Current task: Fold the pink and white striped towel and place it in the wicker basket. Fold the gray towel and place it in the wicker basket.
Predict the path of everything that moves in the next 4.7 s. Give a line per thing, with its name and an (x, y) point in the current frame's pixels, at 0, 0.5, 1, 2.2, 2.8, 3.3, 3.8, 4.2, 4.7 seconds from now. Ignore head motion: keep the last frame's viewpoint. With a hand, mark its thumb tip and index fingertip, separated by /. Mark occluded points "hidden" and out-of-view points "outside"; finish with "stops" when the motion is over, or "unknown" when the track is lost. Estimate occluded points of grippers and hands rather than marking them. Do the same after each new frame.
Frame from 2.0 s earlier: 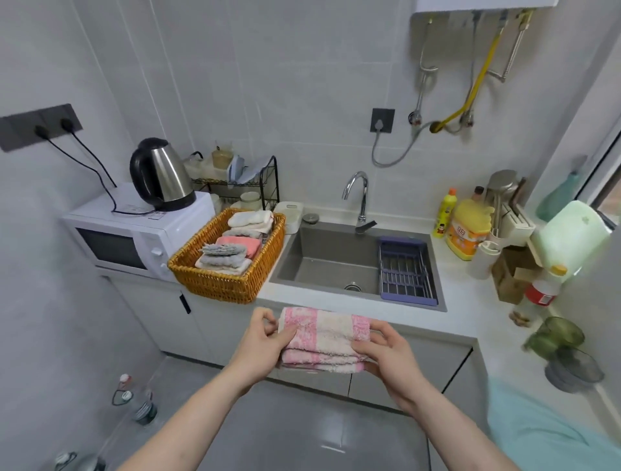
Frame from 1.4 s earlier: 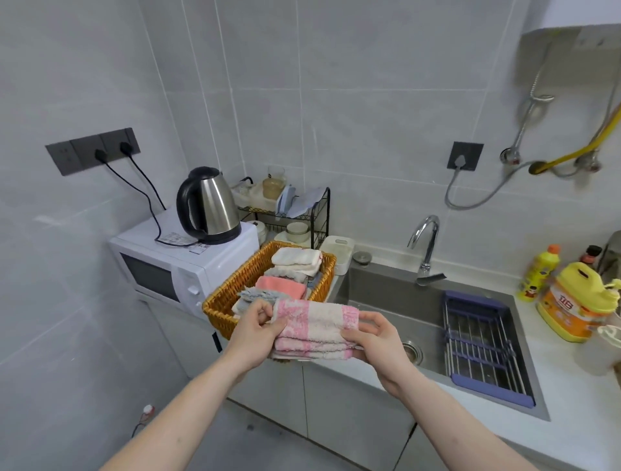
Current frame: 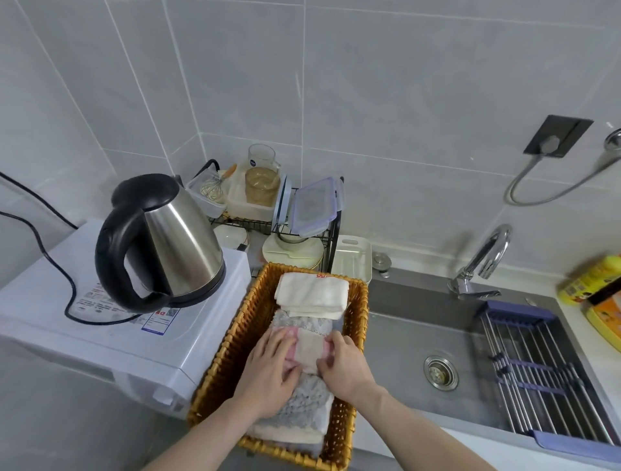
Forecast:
left hand: (300, 363)/(294, 333) (309, 384)/(299, 340) (312, 393)/(302, 349) (364, 386)/(380, 360) unknown
right hand: (321, 358)/(325, 343) (315, 367)/(324, 334) (320, 385)/(329, 349) (422, 422)/(420, 382) unknown

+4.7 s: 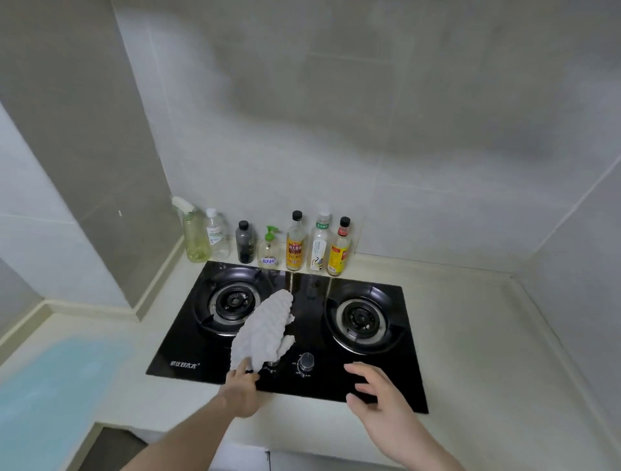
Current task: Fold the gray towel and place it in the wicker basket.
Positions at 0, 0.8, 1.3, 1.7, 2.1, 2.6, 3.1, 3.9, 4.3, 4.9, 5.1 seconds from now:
light gray towel: (263, 332) (248, 371) (260, 401) (298, 420) (363, 449) (352, 386) (358, 404) (374, 388) (376, 400) (371, 406) (373, 406)
left hand: (256, 395)/(260, 369) (259, 303)/(263, 293) (263, 354)/(271, 347) (287, 377)/(300, 372) (312, 357)/(332, 356) (352, 373)/(337, 370) (349, 364)/(339, 362) (348, 337)/(351, 336) (340, 384)/(343, 390) (327, 424)/(335, 420) (347, 423)/(364, 397)
right hand: (348, 395)/(344, 367) (289, 368)/(293, 337) (268, 428)/(289, 358) (324, 404)/(320, 406) (353, 393)/(356, 390) (397, 390)/(393, 390) (414, 364)/(420, 378) (415, 338)/(421, 353) (413, 387)/(413, 391) (417, 415)/(418, 408) (407, 408)/(419, 400)

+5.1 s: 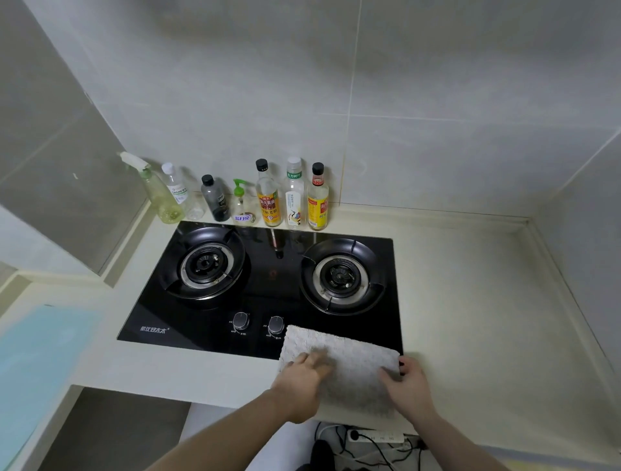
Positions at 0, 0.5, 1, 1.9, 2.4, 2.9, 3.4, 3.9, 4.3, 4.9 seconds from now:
light gray towel: (344, 369) (348, 363) (313, 367) (320, 371) (320, 360) (321, 365) (321, 368) (319, 371) (320, 376) (280, 399)
left hand: (308, 390)/(330, 363) (318, 391)/(344, 365) (273, 371)/(294, 360) (298, 361)/(289, 340) (299, 354)/(299, 346) (291, 372)/(303, 363) (300, 388)/(307, 382) (315, 366)/(296, 381) (305, 387)/(295, 379) (260, 399)/(260, 396)
right hand: (379, 372)/(394, 363) (380, 352)/(383, 352) (318, 354)/(314, 340) (332, 353)/(333, 348) (337, 352)/(335, 340) (342, 368)/(336, 360) (343, 385)/(337, 382) (338, 375)/(334, 378) (336, 381)/(344, 363) (303, 403)/(308, 389)

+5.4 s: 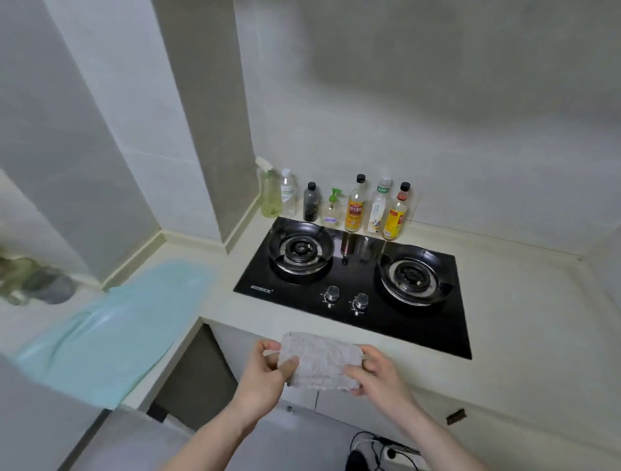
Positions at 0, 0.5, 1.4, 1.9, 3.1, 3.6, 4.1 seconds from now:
light gray towel: (320, 361) (86, 406) hidden hidden hidden hidden hidden
left hand: (293, 360)/(281, 353) (33, 439)/(12, 448) unknown
right hand: (345, 371)/(345, 355) (127, 402)/(120, 382) outside unknown

